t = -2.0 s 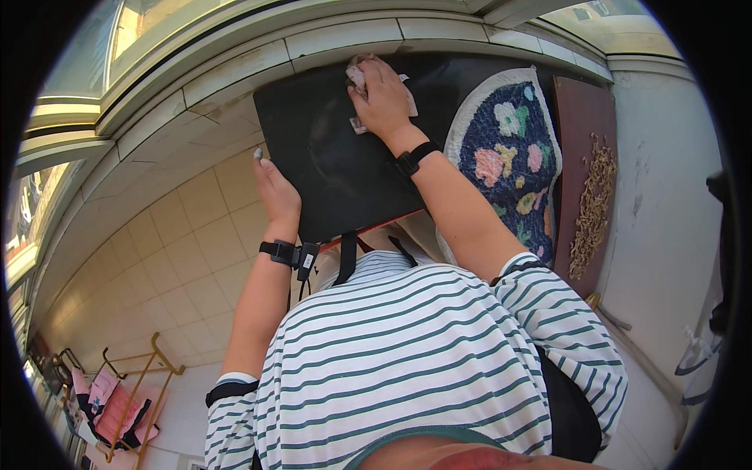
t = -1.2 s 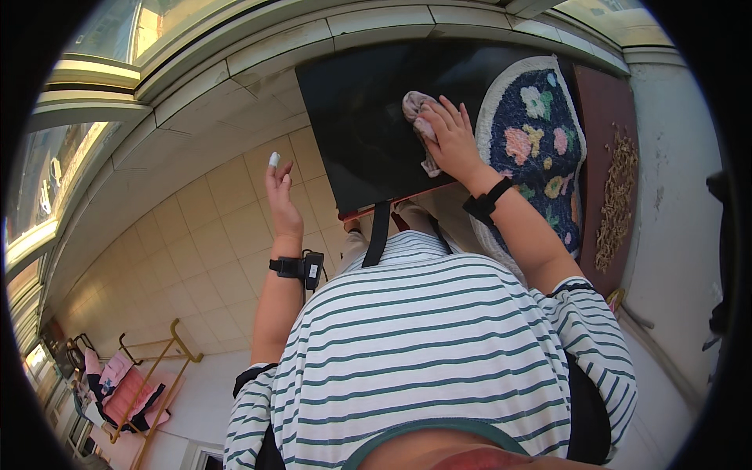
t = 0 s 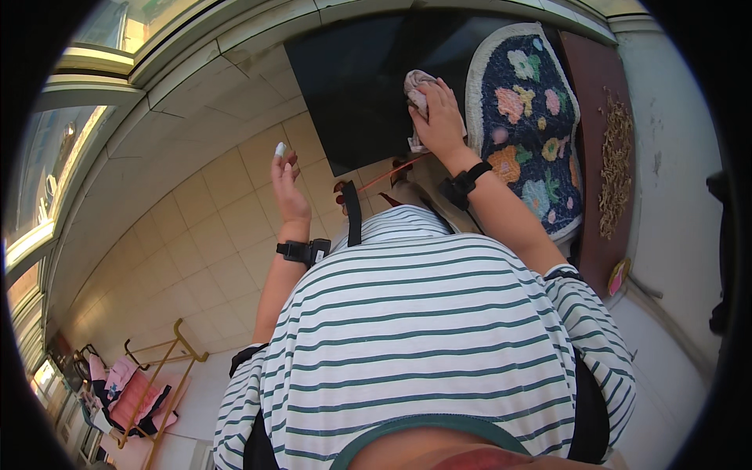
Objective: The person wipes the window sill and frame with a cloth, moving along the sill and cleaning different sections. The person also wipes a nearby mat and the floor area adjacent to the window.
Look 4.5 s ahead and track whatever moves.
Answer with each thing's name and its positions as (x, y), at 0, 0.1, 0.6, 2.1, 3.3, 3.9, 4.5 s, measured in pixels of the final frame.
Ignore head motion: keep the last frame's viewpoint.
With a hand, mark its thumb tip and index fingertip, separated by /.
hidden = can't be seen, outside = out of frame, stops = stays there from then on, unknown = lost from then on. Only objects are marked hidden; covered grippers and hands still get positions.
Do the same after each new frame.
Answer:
pinkish-grey cleaning cloth: (419, 99) (367, 110) (403, 95) (581, 209) (470, 36) (421, 123) (445, 105)
navy floral mat: (526, 127) (526, 127) (526, 127) (536, 134) (549, 132) (549, 152) (561, 178)
left hand: (284, 164)/(282, 146) (286, 164)/(285, 145) (307, 150)/(286, 125) (483, 88)/(496, 58) (482, 150)/(505, 144) (427, 133)/(438, 117) (525, 136)/(545, 101)
right hand: (407, 111)/(413, 89) (358, 131)/(358, 104) (401, 110)/(403, 89) (594, 203)/(600, 205) (445, 55)/(462, 32) (416, 157)/(403, 128) (428, 151)/(432, 129)

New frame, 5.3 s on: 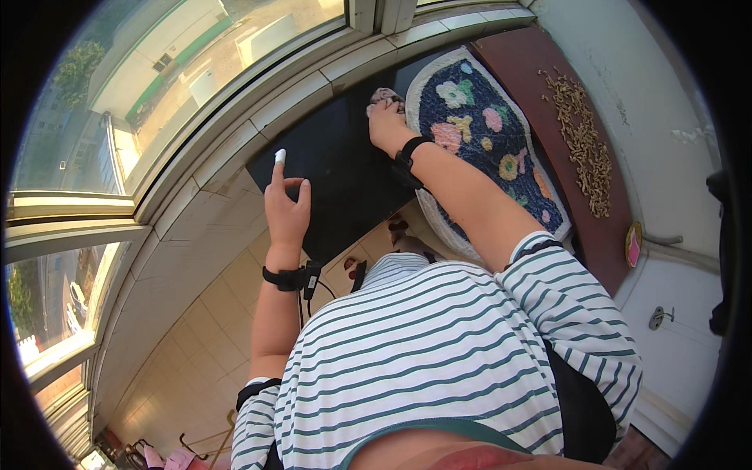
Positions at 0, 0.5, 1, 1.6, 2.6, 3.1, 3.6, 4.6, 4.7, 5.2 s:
pinkish-grey cleaning cloth: (385, 102) (345, 109) (315, 232) (263, 296) (313, 416) (333, 430) (345, 412) (564, 298) (587, 289) (597, 277)
left hand: (305, 183)/(282, 158) (286, 331)/(268, 328) (298, 321)/(284, 313) (379, 376)/(377, 376) (362, 468)/outside (309, 460)/outside (494, 406)/(493, 409) (492, 173)/(488, 178) (490, 167)/(486, 172) (452, 132)/(448, 136)
right hand: (376, 126)/(384, 101) (340, 121)/(328, 106) (329, 247)/(307, 248) (262, 275)/(252, 288) (235, 369)/(245, 389) (305, 425)/(325, 441) (322, 426)/(352, 428) (578, 311)/(573, 313) (600, 294)/(597, 302) (591, 254)/(605, 273)

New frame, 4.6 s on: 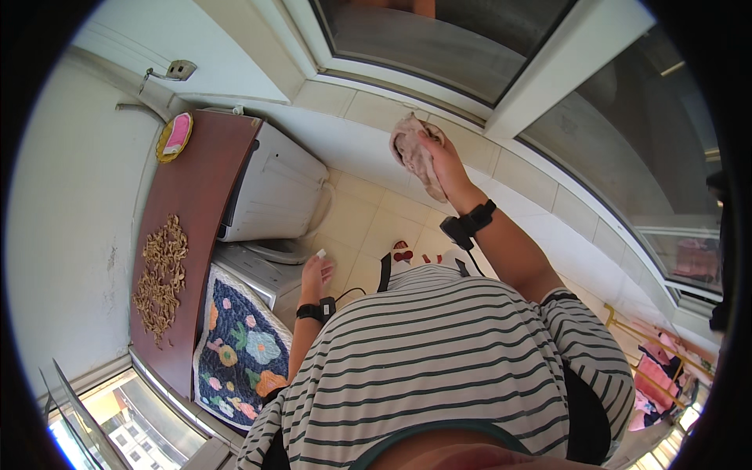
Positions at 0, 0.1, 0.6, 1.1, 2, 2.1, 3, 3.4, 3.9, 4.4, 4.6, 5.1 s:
pinkish-grey cleaning cloth: (416, 150) (383, 126) (315, 93) (330, 97) (340, 96) (322, 92) (473, 144) (442, 127) (483, 147) (537, 179) stops
left hand: (321, 258)/(323, 254) (320, 265)/(320, 260) (327, 314)/(327, 311) (327, 274)/(327, 273) (330, 268)/(329, 267) (330, 270)/(328, 268) (343, 204)/(340, 195) (356, 210)/(355, 202) (367, 152)/(359, 140) outside (512, 5)/outside (525, 28)/outside
right hand: (421, 131)/(413, 123) (380, 110)/(377, 100) (299, 117)/(302, 88) (320, 117)/(324, 94) (331, 111)/(328, 91) (313, 109)/(311, 87) (466, 161)/(470, 135) (430, 133)/(434, 113) (475, 158)/(473, 138) (529, 189)/(535, 171) (527, 187)/(534, 168) (524, 185)/(532, 168)

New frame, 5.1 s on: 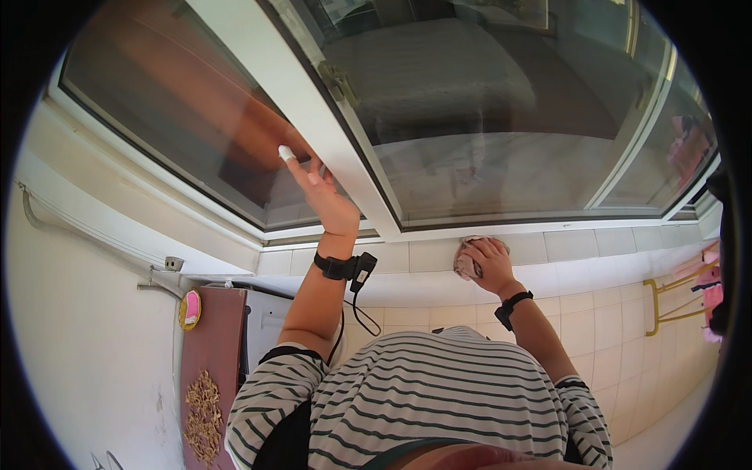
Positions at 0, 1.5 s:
left hand: (308, 173)/(285, 152) (199, 193)/(192, 203)

